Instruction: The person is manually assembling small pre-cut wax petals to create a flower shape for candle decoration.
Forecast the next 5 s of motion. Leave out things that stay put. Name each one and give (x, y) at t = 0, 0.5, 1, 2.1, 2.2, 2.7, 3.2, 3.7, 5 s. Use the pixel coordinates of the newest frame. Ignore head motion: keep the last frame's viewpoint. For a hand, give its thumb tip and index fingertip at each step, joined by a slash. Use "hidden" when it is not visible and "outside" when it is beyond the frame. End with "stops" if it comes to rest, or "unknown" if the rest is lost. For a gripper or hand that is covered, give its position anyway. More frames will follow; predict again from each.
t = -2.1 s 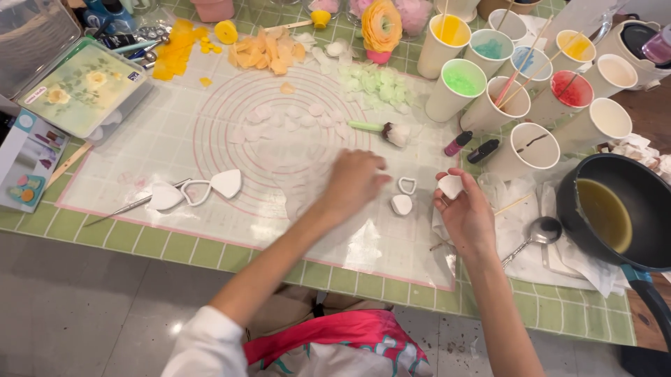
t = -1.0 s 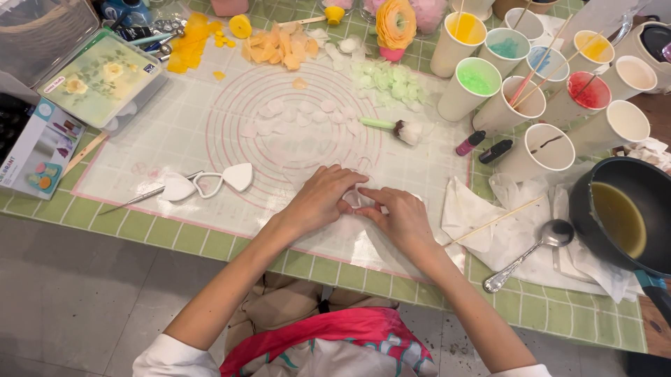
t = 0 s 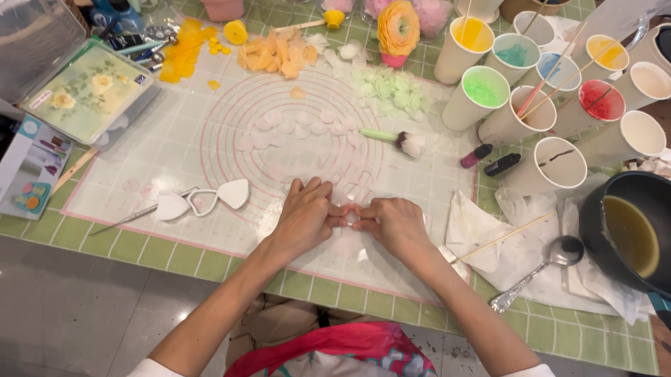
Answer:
small white petal-shaped outline cutter: (351, 215) (355, 215) hidden (350, 182) (359, 188) (402, 207) (403, 211) (411, 203) hidden
concave white petal mold half: hidden hidden hidden hidden (408, 216) (441, 225) (443, 232) (456, 221) (425, 212)
thin pale pink wax petal: hidden hidden hidden (349, 183) (358, 189) (402, 208) hidden hidden (425, 211)
left hand: (342, 225)/(343, 217) (352, 225)/(349, 210) (352, 228)/(360, 213) (351, 178)/(356, 176) (360, 187)/(366, 179) (404, 206)/(409, 203) (403, 214)/(414, 212) (410, 202)/(416, 198) (429, 216)/(415, 206)
right hand: (354, 227)/(356, 216) (362, 233)/(365, 191) (368, 240)/(371, 205) (371, 232)/(372, 201) (376, 223)/(375, 187) (409, 217)/(410, 196) (409, 227)/(409, 208) (428, 211)/(422, 208) (445, 201)/(418, 196)

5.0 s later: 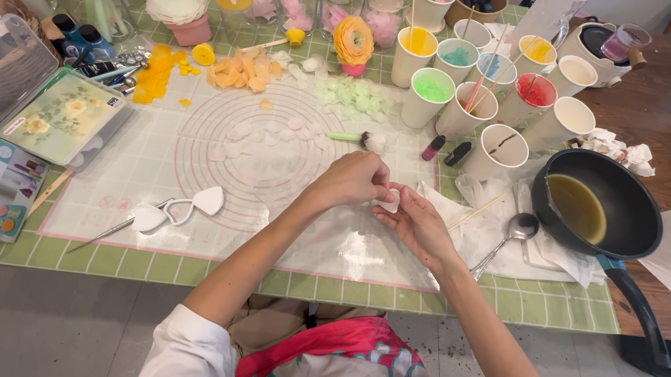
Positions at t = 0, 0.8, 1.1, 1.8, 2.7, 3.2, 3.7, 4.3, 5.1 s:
concave white petal mold half: (390, 201) (426, 191) (429, 190) (425, 191) (413, 194) (411, 194) (408, 194) (411, 199) (421, 197)
domed white petal mold half: (386, 211) (386, 211) (386, 211) (388, 210) (400, 198) (409, 190) (405, 191) (407, 198) (376, 215)
thin pale pink wax petal: (389, 199) (427, 188) (429, 188) (425, 189) (413, 193) hidden hidden hidden (423, 196)
left hand: (392, 202)/(380, 196) (395, 183)/(396, 178) (373, 211)/(390, 197) (382, 215)/(392, 206) (415, 189)/(405, 163) (410, 191)/(414, 179) (406, 187)/(412, 174) (402, 187)/(405, 178) (396, 196)/(397, 189)
right hand: (406, 188)/(383, 187) (443, 184)/(425, 177) (449, 182)/(424, 178) (445, 187)/(424, 177) (425, 189)/(405, 178) (414, 191)/(404, 182) (422, 189)/(404, 177) (421, 200)/(408, 181) (434, 201)/(418, 185)

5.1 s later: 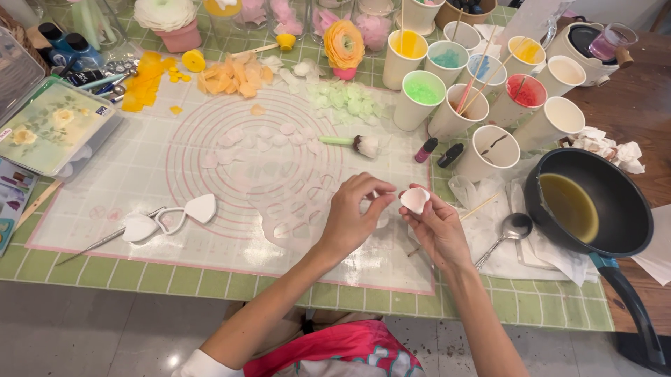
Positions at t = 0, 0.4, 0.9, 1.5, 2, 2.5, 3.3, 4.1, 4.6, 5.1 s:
small white petal-shaped outline cutter: (368, 193) (368, 193) (368, 193) (368, 193) (350, 197) (335, 219) (337, 222) stops
left hand: (389, 199)/(389, 192) (395, 208)/(396, 203) (230, 150)/(227, 148) (324, 188)/(331, 180) (354, 210)/(355, 191) (339, 234)/(343, 213) (328, 227)/(331, 219) (344, 235)/(338, 210) (345, 229)/(342, 210) (340, 228)/(346, 210)
right hand: (427, 202)/(410, 187) (414, 206)/(405, 194) (413, 200)/(401, 187) (431, 189)/(416, 173) (408, 196)/(403, 201) (347, 231)/(345, 213) (342, 233)/(342, 219) (351, 229)/(347, 206) (357, 221)/(350, 212) (360, 226)/(352, 214)

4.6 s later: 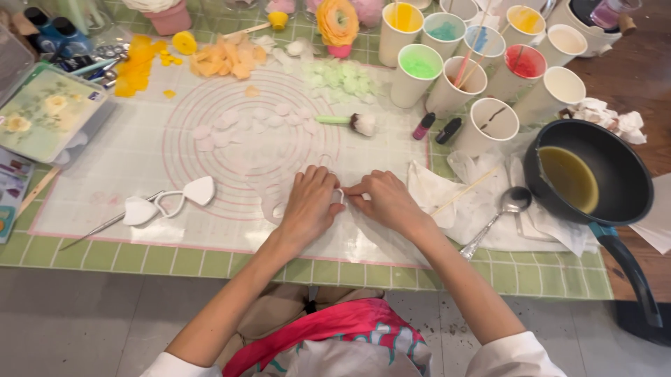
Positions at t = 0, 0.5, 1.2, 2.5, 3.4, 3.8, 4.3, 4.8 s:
concave white petal mold half: hidden hidden (364, 199) (362, 195) (350, 203) (349, 207) (357, 206) (357, 200)
left hand: (340, 209)/(336, 189) (334, 207)/(339, 189) (338, 210)/(337, 197) (334, 213)/(333, 205) (332, 203)/(335, 199) (329, 205)/(333, 202) (327, 206)/(334, 194) (327, 208)/(332, 194)
right hand: (352, 199)/(344, 191) (355, 205)/(346, 192) (343, 214)/(348, 205) (344, 203)/(342, 201) (326, 225)/(343, 211) (324, 230)/(342, 216) (334, 224)/(344, 215) (334, 213)/(341, 208)

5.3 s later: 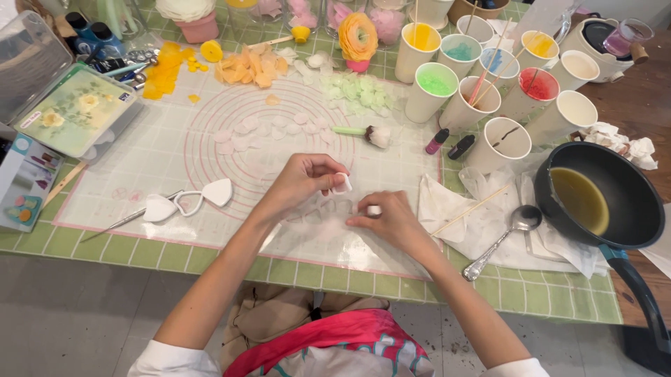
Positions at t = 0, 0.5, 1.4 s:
small white petal-shaped outline cutter: (342, 184) (367, 191) (365, 173)
concave white petal mold half: (373, 210) (402, 206) (434, 195)
thin pale pink wax petal: (341, 185) (367, 192) (363, 175)
left hand: (340, 180)/(343, 178) (363, 191)/(368, 184) (363, 165)/(369, 162)
right hand: (349, 223)/(358, 217) (372, 204)/(369, 180) (411, 187)/(405, 188)

